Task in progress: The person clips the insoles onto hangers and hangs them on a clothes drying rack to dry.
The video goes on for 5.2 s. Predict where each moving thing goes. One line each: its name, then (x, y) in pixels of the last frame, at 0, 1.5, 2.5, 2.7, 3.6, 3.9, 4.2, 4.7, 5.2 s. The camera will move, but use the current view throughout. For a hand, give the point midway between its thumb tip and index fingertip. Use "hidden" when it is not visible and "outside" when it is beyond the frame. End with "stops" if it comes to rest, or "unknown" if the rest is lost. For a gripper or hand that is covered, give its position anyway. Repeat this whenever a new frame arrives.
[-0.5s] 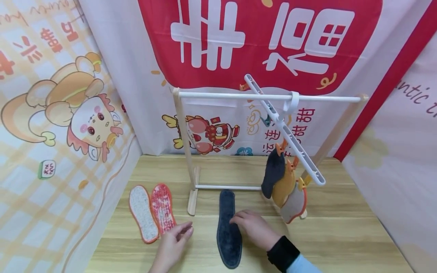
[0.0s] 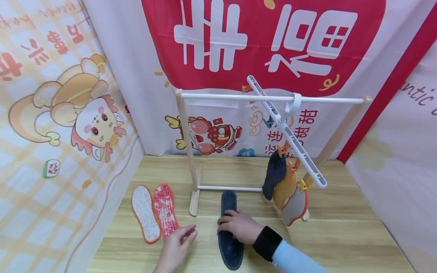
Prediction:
dark navy insole: (230, 231) (255, 220) (275, 227) (277, 228) (282, 227) (279, 224) (273, 221) (269, 206) (266, 194)
white clip hanger: (285, 127) (285, 127) (285, 127) (285, 127) (283, 127) (285, 130) (284, 132) (286, 135) (288, 137)
left hand: (193, 228) (197, 220) (229, 163) (235, 148) (262, 124) (260, 129) (259, 133) (261, 137) (261, 139)
right hand: (221, 233) (246, 216) (270, 220) (272, 220) (277, 218) (274, 215) (269, 211) (268, 197) (266, 184)

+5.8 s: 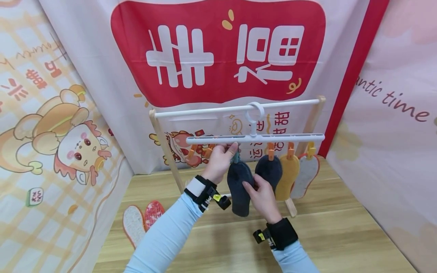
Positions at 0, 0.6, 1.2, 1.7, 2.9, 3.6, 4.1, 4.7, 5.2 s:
dark navy insole: (240, 188) (236, 184) (233, 179) (228, 172) (219, 161) stops
red patterned insole: (154, 213) (154, 213) (154, 213) (154, 213) (154, 213) (154, 213) (154, 213) (154, 213) (148, 222)
white clip hanger: (255, 139) (255, 138) (254, 137) (245, 134) stops
left hand: (234, 143) (234, 143) (234, 145) (230, 144) (224, 144) (170, 191) (142, 227) (149, 220) (157, 217)
right hand: (241, 181) (238, 176) (238, 176) (237, 177) (243, 185) (258, 200) (259, 215) (257, 220) (254, 221)

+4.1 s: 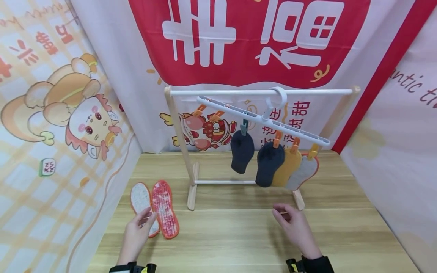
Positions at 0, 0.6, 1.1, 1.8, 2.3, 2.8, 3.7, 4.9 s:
red patterned insole: (165, 209) (165, 209) (167, 211) (158, 210) (170, 209) (196, 208) (195, 211) (199, 196)
left hand: (151, 207) (157, 201) (164, 198) (151, 199) (163, 192) (191, 192) (198, 188) (197, 178)
right hand: (269, 207) (266, 212) (264, 213) (263, 214) (261, 214) (253, 203) (222, 112) (216, 126)

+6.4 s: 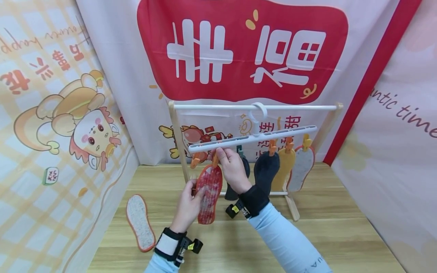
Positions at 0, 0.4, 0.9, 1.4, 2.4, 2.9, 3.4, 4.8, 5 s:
red patterned insole: (209, 193) (214, 192) (216, 188) (220, 185) (224, 177) (223, 170) (230, 152) stops
left hand: (201, 184) (204, 182) (205, 180) (206, 179) (205, 175) (201, 174) (180, 187) (127, 217) (126, 215)
right hand: (211, 151) (212, 151) (211, 150) (212, 151) (227, 155) (243, 164) (263, 175) (278, 204) (280, 206)

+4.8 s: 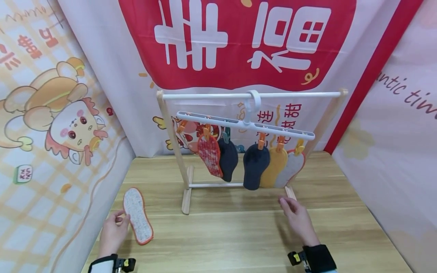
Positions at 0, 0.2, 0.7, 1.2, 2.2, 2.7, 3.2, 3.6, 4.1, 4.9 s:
gray insole with orange edge: (138, 216) (138, 216) (139, 216) (141, 215) (152, 219) (160, 212) (166, 206) (171, 202) (177, 200) (176, 201)
left hand: (122, 212) (122, 210) (128, 204) (130, 203) (142, 204) (152, 201) (159, 195) (165, 192) (172, 190) (174, 191)
right hand: (277, 197) (278, 199) (280, 199) (280, 200) (278, 204) (275, 205) (271, 207) (266, 205) (254, 197) (204, 150)

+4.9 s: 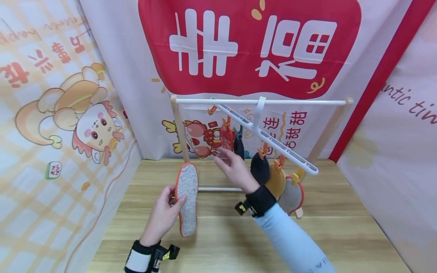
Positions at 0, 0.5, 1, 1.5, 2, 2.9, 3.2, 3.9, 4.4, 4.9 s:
right hand: (213, 153) (206, 121) (204, 111) (195, 117) (189, 129) (190, 141) (193, 143) (195, 145) stops

